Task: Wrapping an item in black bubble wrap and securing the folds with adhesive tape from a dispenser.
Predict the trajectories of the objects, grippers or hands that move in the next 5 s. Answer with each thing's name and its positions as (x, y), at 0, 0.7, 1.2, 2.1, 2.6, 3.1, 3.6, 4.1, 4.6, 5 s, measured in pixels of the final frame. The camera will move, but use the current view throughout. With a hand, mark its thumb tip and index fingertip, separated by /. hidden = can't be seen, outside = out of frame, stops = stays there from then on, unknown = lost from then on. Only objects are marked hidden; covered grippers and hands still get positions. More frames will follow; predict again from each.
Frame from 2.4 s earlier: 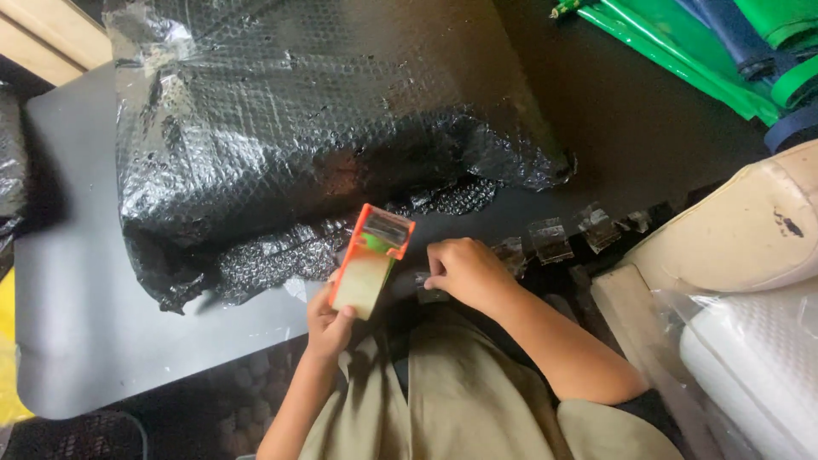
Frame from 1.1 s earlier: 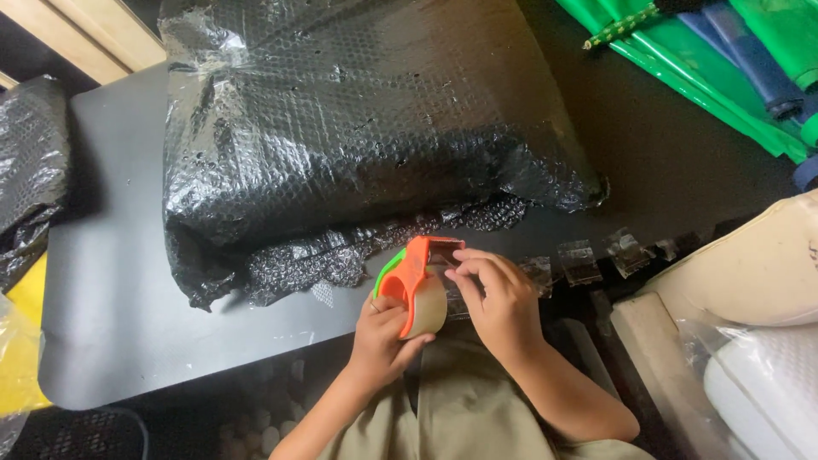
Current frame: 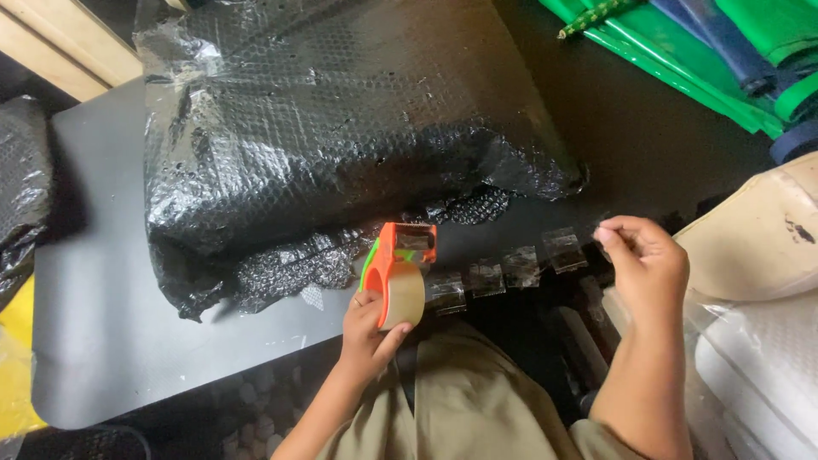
orange tape dispenser: (396, 277) (396, 278) (396, 283) (400, 291) (397, 301) (396, 297) (394, 297) (197, 329) (114, 344) (113, 354)
clear tape piece: hidden hidden hidden hidden (460, 284) (442, 242) (431, 254) (410, 304) stops
left hand: (406, 323)/(391, 326) (406, 326)/(401, 319) (408, 331)/(404, 321) (412, 344)/(394, 328) (410, 357)/(367, 348) (382, 334)/(354, 338) (377, 335)/(354, 338) (209, 383)/(195, 382) (167, 344)/(116, 354) (314, 275)/(317, 246)
right hand: (605, 230)/(605, 226) (588, 246)/(599, 244) (489, 250)/(489, 227) (432, 297)/(445, 301) (474, 266)/(493, 270) (442, 224)/(465, 219) (422, 239)/(443, 238) (401, 301)/(414, 288) (400, 313)/(414, 289) (371, 228)/(363, 213)

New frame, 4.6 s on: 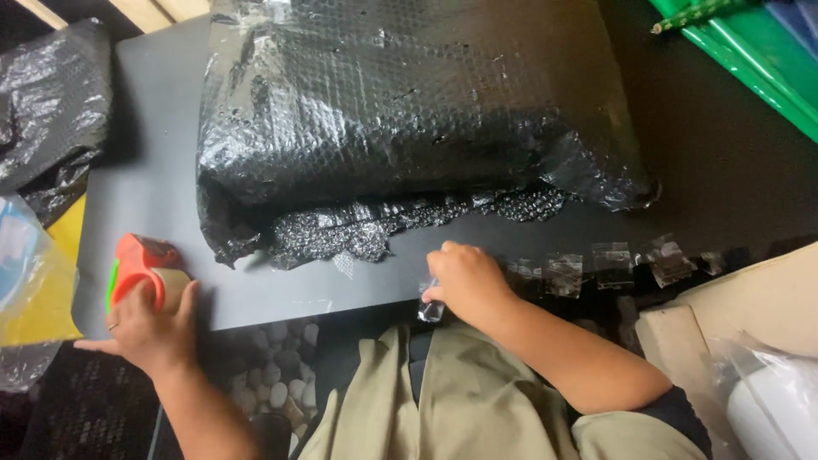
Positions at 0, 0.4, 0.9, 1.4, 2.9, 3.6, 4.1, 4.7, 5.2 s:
black bubble-wrapped package: (415, 96) (415, 96) (403, 72) (401, 63) (405, 74) (392, 83) (367, 74) (356, 66) (345, 66)
clear tape piece: (667, 261) (667, 261) (667, 261) (667, 261) (667, 261) (641, 265) hidden hidden hidden
left hand: (196, 286)/(149, 288) (346, 248)/(355, 220) (408, 245)/(384, 188) (375, 195)/(379, 179) (367, 190)/(377, 166) (361, 195)/(363, 188) (364, 198)/(367, 188) (362, 196)/(363, 185) (324, 199)/(323, 199)
right hand: (425, 301)/(443, 280) (412, 210)/(406, 193) (427, 220)/(431, 207) (417, 175)/(420, 184) (684, 207)/(698, 182) (666, 279)/(666, 282) (382, 160)/(391, 186) (373, 185)/(377, 185) (414, 136)/(419, 111)

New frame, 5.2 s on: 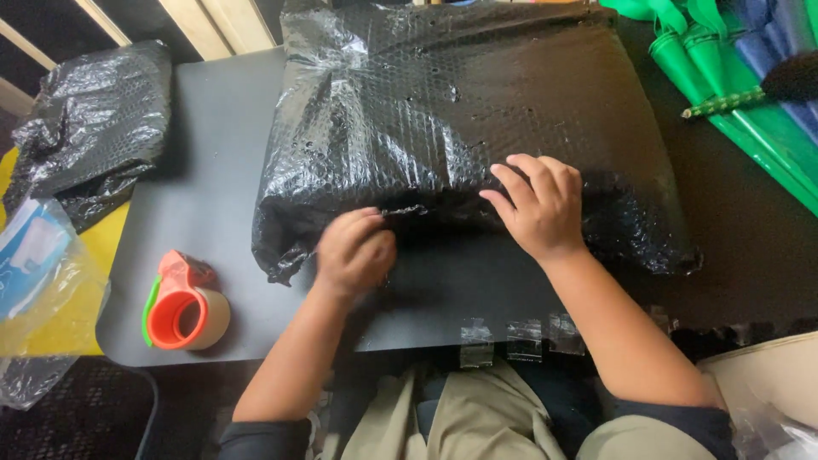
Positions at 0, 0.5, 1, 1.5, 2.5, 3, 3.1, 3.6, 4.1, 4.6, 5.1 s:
black bubble-wrapped package: (460, 128) (474, 122) (487, 121) (490, 123) (492, 114) (488, 121) (479, 121) (480, 130) (485, 131) (477, 127) (484, 126)
clear tape piece: (653, 324) (653, 324) (653, 324) (653, 324) (653, 324) (653, 324) (653, 324) (653, 330) (454, 321) (361, 239) hidden
left hand: (388, 238)/(389, 237) (309, 229)/(295, 210) (323, 285)/(314, 275) (358, 279)/(371, 261) (360, 242)/(364, 247) (365, 245)/(351, 238) (365, 250)/(349, 240) (367, 242)/(344, 238) (346, 243)/(347, 239) (353, 243)/(343, 235) (351, 241)/(329, 240)
right hand: (484, 189)/(495, 168) (539, 168)/(545, 140) (424, 251)/(401, 241) (389, 242)/(401, 252) (383, 232)/(395, 238) (587, 242)/(584, 226) (681, 269)/(684, 258) (656, 341)/(665, 338) (458, 326)/(466, 319) (364, 243)/(377, 240) (355, 246)/(348, 236)

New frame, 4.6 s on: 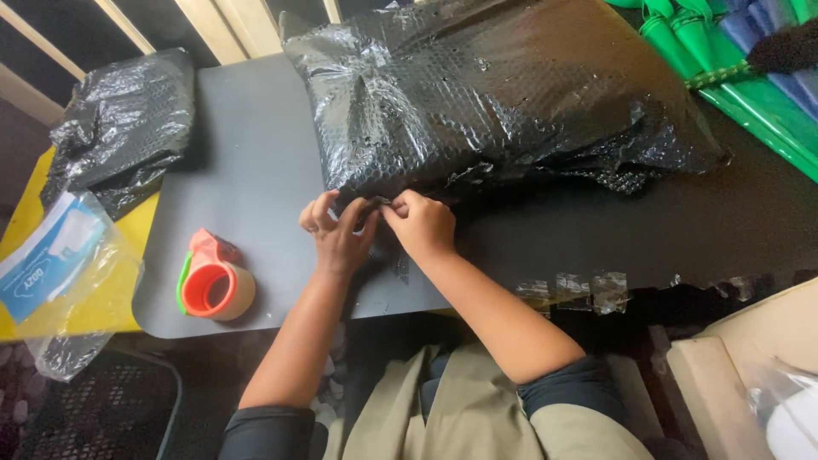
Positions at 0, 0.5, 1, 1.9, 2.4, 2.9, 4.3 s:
left hand: (374, 211)/(366, 202) (372, 208)/(353, 206) (361, 204)/(347, 181) (571, 211)/(604, 195) (577, 201)/(584, 195) (586, 189)/(583, 184) (580, 186)/(608, 161)
right hand: (384, 210)/(396, 208) (378, 208)/(371, 199) (441, 214)/(427, 177) (637, 208)/(651, 205) (600, 197)/(594, 162) (609, 196)/(609, 189) (607, 166)/(622, 163)

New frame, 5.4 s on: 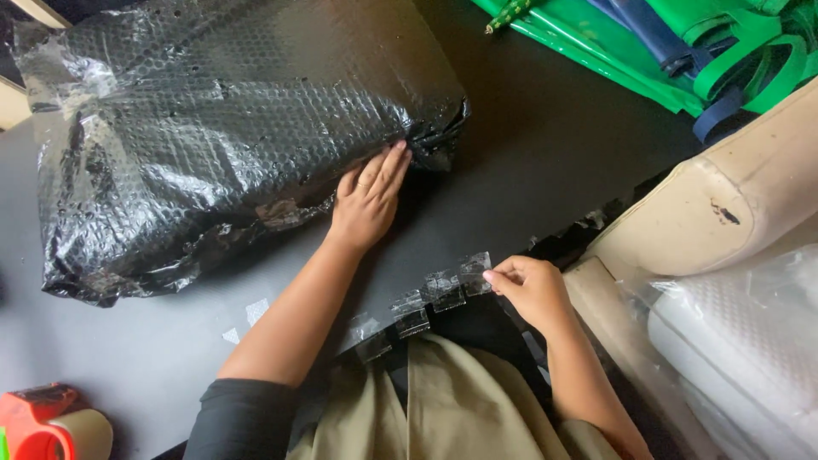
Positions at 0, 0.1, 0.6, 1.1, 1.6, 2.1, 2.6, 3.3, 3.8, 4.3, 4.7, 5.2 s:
black bubble-wrapped package: (243, 141) (237, 138) (238, 131) (243, 121) (241, 122) (246, 127) (254, 114) (156, 163) (241, 163) (238, 135) (225, 142) (192, 172)
blue bag with strap handle: hidden hidden hidden hidden hidden hidden hidden outside (404, 62) (444, 162) (382, 244) (282, 330)
clear tape piece: (476, 273) (474, 271) (426, 186) (416, 148) hidden hidden hidden hidden hidden hidden hidden hidden
left hand: (388, 185)/(408, 155) (387, 185)/(408, 153) (387, 185)/(407, 154) (395, 183)/(413, 162) (391, 189)/(401, 155) (403, 210)/(414, 193) (382, 250)/(378, 224) (319, 334)/(202, 303) (190, 350)/(124, 293) (316, 311)/(262, 264) (209, 319)/(205, 279) (203, 285)/(160, 263)
right hand: (491, 274)/(491, 277) (488, 277)/(490, 277) (433, 196)/(441, 190) (423, 146)/(450, 149) (421, 146)/(411, 129) (409, 151)/(406, 141) (440, 131)/(449, 103) (361, 64)/(362, 63) (427, 219)/(440, 234) (371, 268)/(355, 237) (417, 279)/(413, 268) (329, 347)/(300, 337)

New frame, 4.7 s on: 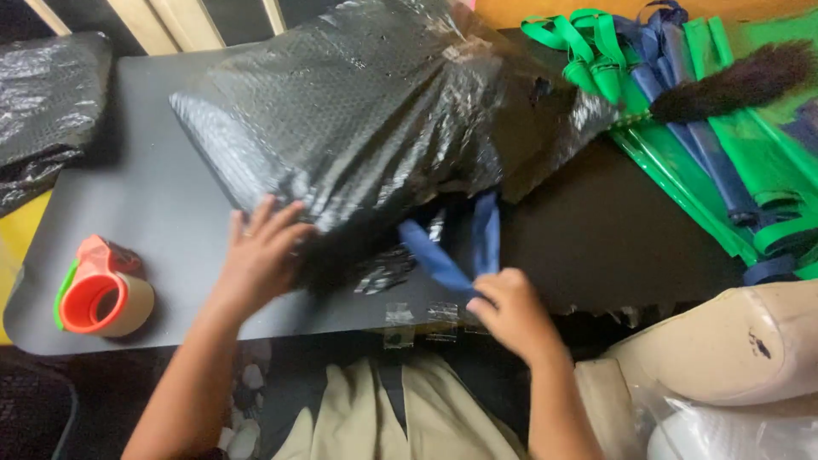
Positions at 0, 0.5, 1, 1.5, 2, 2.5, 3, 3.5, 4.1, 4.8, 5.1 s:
black bubble-wrapped package: (377, 134) (358, 144) (358, 143) (355, 134) (355, 128) (358, 133) (359, 131) (361, 129) (365, 125) stops
blue bag with strap handle: (454, 262) (375, 287) (387, 265) hidden hidden hidden hidden hidden hidden hidden hidden
left hand: (292, 263)/(309, 229) (318, 230)/(304, 199) (352, 172)/(349, 167) (337, 159)/(342, 156) (372, 217)/(371, 212) (384, 227)/(401, 217) (386, 234)/(404, 214) (366, 258)/(372, 257) (355, 190)/(356, 190) (361, 192)/(357, 187) (359, 180)/(350, 180)
right hand: (473, 303)/(472, 292) (402, 318)/(390, 298) (402, 291)/(400, 280) (401, 114)/(402, 111) (440, 235)/(477, 223) (420, 266)/(414, 261) (444, 198)/(439, 199) (425, 219)/(428, 210) (437, 209)/(435, 209) (432, 189)/(439, 191) (453, 185)/(470, 196)

